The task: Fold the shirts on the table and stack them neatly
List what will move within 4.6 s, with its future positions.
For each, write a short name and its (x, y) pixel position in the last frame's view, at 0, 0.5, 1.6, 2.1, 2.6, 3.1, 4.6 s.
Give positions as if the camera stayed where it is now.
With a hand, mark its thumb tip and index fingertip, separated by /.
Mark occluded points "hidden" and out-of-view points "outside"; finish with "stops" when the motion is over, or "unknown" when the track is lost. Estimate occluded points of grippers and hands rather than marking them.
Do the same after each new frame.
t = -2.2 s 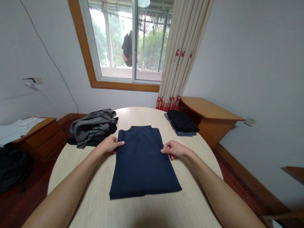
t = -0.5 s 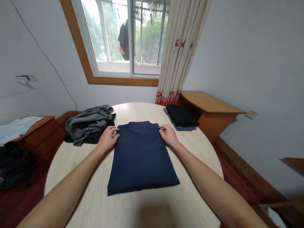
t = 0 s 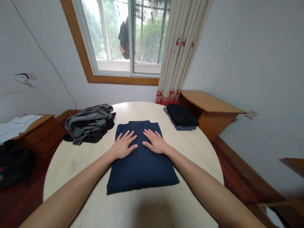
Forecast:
navy blue shirt: (141, 153) (140, 153) (141, 137) (141, 132) (141, 134) (141, 134) (144, 153)
left hand: (136, 144)/(137, 135) (134, 139)/(134, 130) (122, 138)/(118, 142) (145, 152)/(146, 142) (129, 137)/(127, 130) (134, 141)/(135, 133) (125, 131)/(122, 131)
right hand: (142, 142)/(142, 132) (146, 135)/(147, 127) (159, 135)/(162, 138) (140, 140)/(139, 132) (152, 132)/(154, 126) (151, 134)/(151, 127) (161, 131)/(162, 131)

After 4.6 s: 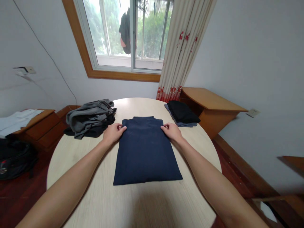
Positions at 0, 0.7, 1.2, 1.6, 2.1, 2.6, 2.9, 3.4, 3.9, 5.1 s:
navy blue shirt: (145, 148) (145, 148) (145, 148) (145, 148) (145, 145) (145, 129) (143, 125) (143, 127) (143, 127) (144, 130)
left hand: (126, 127)/(123, 127) (124, 124)/(122, 123) (132, 134)/(132, 128) (119, 139)/(128, 132) (132, 140)/(136, 138) (127, 127)/(127, 131) (126, 129)/(124, 125) (126, 135)/(120, 136) (129, 142)/(118, 140) (127, 132)/(119, 138)
right hand: (162, 127)/(163, 128) (165, 123)/(165, 121) (155, 131)/(156, 124) (167, 134)/(161, 125) (163, 144)/(157, 136) (162, 127)/(165, 133) (161, 127)/(169, 134) (164, 130)/(169, 134) (162, 134)/(168, 135) (163, 129)/(167, 135)

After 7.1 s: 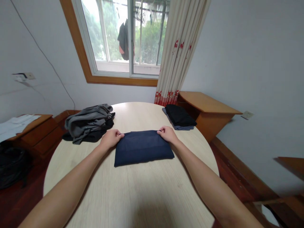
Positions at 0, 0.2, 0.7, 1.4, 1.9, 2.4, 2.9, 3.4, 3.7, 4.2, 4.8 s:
navy blue shirt: (143, 147) (143, 147) (140, 147) (144, 145) (138, 142) (140, 146) (140, 146) (142, 145) (146, 142) (180, 110) (180, 113)
left hand: (124, 134)/(120, 136) (136, 139)/(137, 133) (136, 143)/(134, 134) (149, 168)/(151, 145) (118, 133)/(117, 130) (133, 137)/(133, 136) (134, 140)/(134, 131) (135, 136)/(135, 130) (136, 137)/(137, 129) (139, 140)/(139, 133) (138, 142)/(141, 143)
right hand: (159, 131)/(160, 132) (148, 136)/(147, 128) (142, 141)/(144, 133) (152, 136)/(151, 129) (149, 153)/(153, 155) (152, 136)/(152, 135) (150, 140)/(151, 135) (151, 133)/(147, 134) (155, 130)/(154, 125) (183, 98)/(183, 97) (173, 111)/(176, 111)

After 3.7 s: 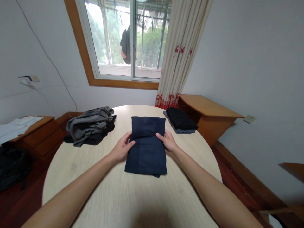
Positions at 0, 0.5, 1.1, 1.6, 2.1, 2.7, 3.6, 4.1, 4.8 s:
navy blue shirt: (147, 146) (180, 112) (179, 114) (179, 114) (177, 117) stops
gray shirt with black lettering: (90, 124) (90, 124) (90, 124) (90, 124) (90, 124) (91, 121) (93, 122) (110, 137) (117, 136)
left hand: (137, 140)/(138, 132) (139, 143)/(140, 136) (139, 145)/(141, 146) (140, 146)/(142, 147) (137, 144)/(140, 146) (96, 126)/(96, 123) (105, 125)/(107, 126) (118, 125)/(124, 128) (129, 150)/(134, 139)
right hand: (155, 133)/(155, 128) (184, 102)/(184, 100) (173, 114)/(177, 114) (172, 126)/(175, 121) (159, 131)/(160, 122) (153, 141)/(153, 135) (153, 141)/(153, 135) (145, 148)/(142, 137) (160, 132)/(158, 131)

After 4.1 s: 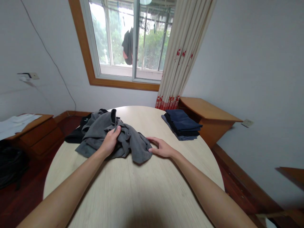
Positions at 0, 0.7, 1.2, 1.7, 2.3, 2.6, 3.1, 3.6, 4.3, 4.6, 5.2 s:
gray shirt with black lettering: (113, 137) (119, 137) (119, 139) (124, 144) (148, 147) (139, 149) (141, 152) (137, 161) (141, 164) (144, 156) (154, 151)
left hand: (122, 126)/(127, 129) (131, 151)/(136, 140) (118, 138)/(118, 125) (112, 130)/(111, 132) (126, 150)/(139, 131) (125, 136)/(126, 130) (128, 162)/(124, 158) (126, 142)/(127, 139) (123, 180)/(133, 175) (124, 163)/(137, 155) (131, 143)/(131, 135)
right hand: (148, 150)/(145, 138) (162, 134)/(161, 132) (154, 142)/(158, 147) (160, 165)/(151, 158) (156, 106)/(153, 98) (156, 130)/(158, 138) (168, 150)/(161, 145) (163, 144)/(168, 137) (164, 126)/(161, 127) (173, 108)/(169, 108) (153, 136)/(152, 135)

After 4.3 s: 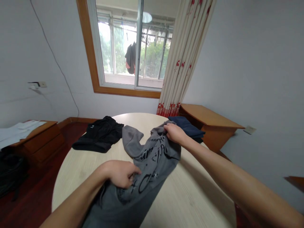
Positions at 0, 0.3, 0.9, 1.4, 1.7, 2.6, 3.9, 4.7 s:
gray shirt with black lettering: (147, 171) (149, 164) (158, 158) (160, 155) (157, 155) (140, 142) (136, 135) (135, 134)
left hand: (131, 187)/(140, 183) (134, 170)/(144, 162) (136, 150)/(136, 142) (135, 148)/(134, 142) (135, 145)/(134, 143) (116, 110)/(113, 110) (134, 154)/(138, 150) (134, 170)/(134, 150)
right hand: (169, 133)/(165, 133) (176, 115)/(173, 115) (157, 143)/(157, 142) (159, 144)/(158, 148) (159, 144)/(158, 149) (158, 154)/(158, 150) (164, 153)/(159, 148) (177, 135)/(176, 134)

